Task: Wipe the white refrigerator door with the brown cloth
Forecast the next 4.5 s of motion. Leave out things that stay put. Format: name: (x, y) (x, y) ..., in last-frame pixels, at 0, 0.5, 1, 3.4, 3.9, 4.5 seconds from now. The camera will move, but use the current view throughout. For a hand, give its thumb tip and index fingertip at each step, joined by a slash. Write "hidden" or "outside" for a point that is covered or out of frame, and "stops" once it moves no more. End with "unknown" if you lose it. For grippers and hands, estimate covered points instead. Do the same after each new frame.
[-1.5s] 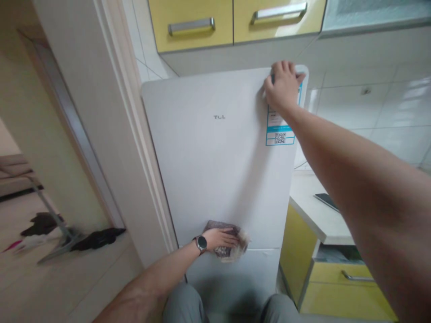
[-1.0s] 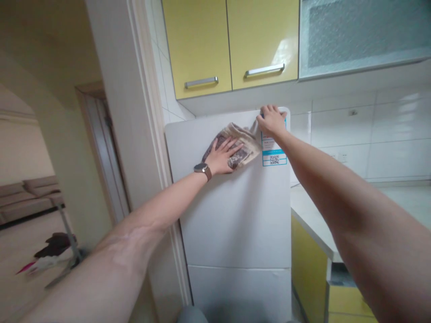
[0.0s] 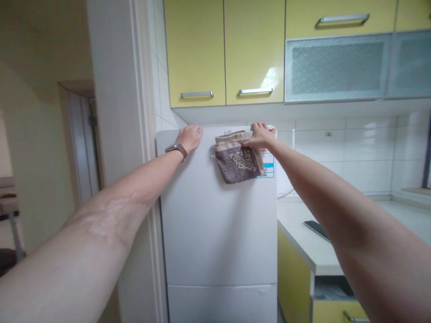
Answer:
brown patterned cloth: (238, 157) (241, 158) (238, 162) (264, 261) (263, 129) (249, 144)
left hand: (203, 129)/(203, 130) (203, 123)/(201, 128) (205, 121)/(201, 128) (202, 126)/(194, 123) (200, 124)/(197, 127) (201, 124)/(197, 126)
right hand: (242, 144)/(250, 129) (245, 142)/(245, 125) (228, 172)/(233, 155) (258, 266)/(258, 255) (255, 135)/(258, 124) (239, 151)/(243, 139)

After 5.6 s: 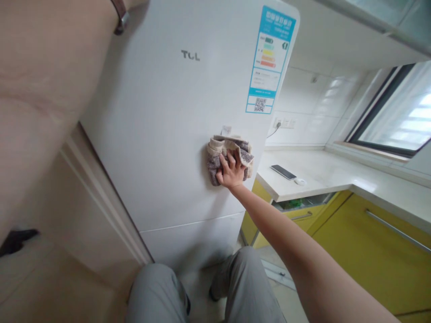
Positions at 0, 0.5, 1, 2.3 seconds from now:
brown patterned cloth: (230, 160) (225, 193) (217, 218) (201, 60)
right hand: (219, 170)/(218, 156) (215, 203)/(214, 195) (221, 223)/(213, 224) (183, 84)/(176, 42)

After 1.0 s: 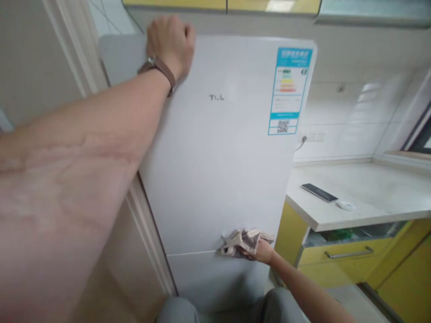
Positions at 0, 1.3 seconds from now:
brown patterned cloth: (244, 244) (226, 98)
left hand: (192, 51)/(183, 48) (189, 26)/(185, 40)
right hand: (249, 251)/(240, 251) (211, 119)/(206, 89)

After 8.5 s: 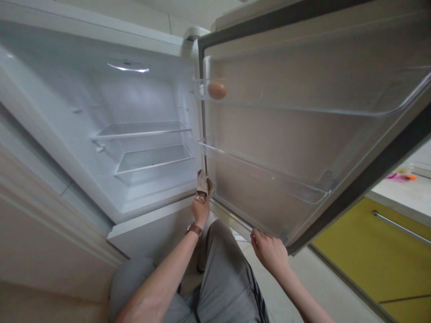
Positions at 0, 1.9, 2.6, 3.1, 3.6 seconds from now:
brown patterned cloth: (203, 187) (264, 241) (230, 213) (261, 238) (223, 203)
white refrigerator door: (286, 135) (277, 134) stops
left hand: (208, 196)/(208, 194) (272, 249)/(262, 243) (233, 212)/(228, 211) (263, 241)/(256, 239) (222, 205)/(219, 206)
right hand: (254, 236)/(255, 239) (301, 214)/(361, 206) stops

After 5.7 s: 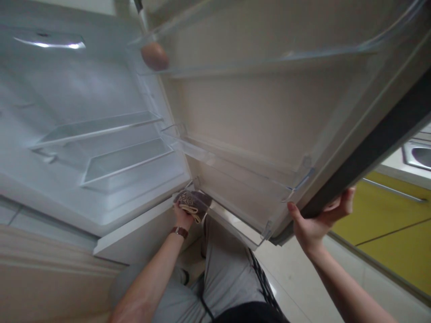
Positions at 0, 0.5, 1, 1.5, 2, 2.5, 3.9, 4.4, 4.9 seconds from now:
brown patterned cloth: hidden hidden (226, 234) (216, 235) (203, 212) (191, 190) (247, 223) (248, 224) (250, 225)
right hand: (281, 207)/(346, 191) (282, 205)/(345, 188) (281, 206)/(344, 189) (281, 205)/(337, 187) stops

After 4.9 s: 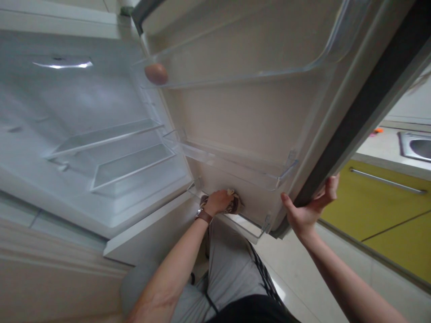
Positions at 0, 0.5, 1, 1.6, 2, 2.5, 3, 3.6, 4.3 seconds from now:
brown patterned cloth: (250, 220) (251, 222) (256, 232) (247, 235) (262, 238) (256, 243) (234, 236) (208, 222) (247, 243)

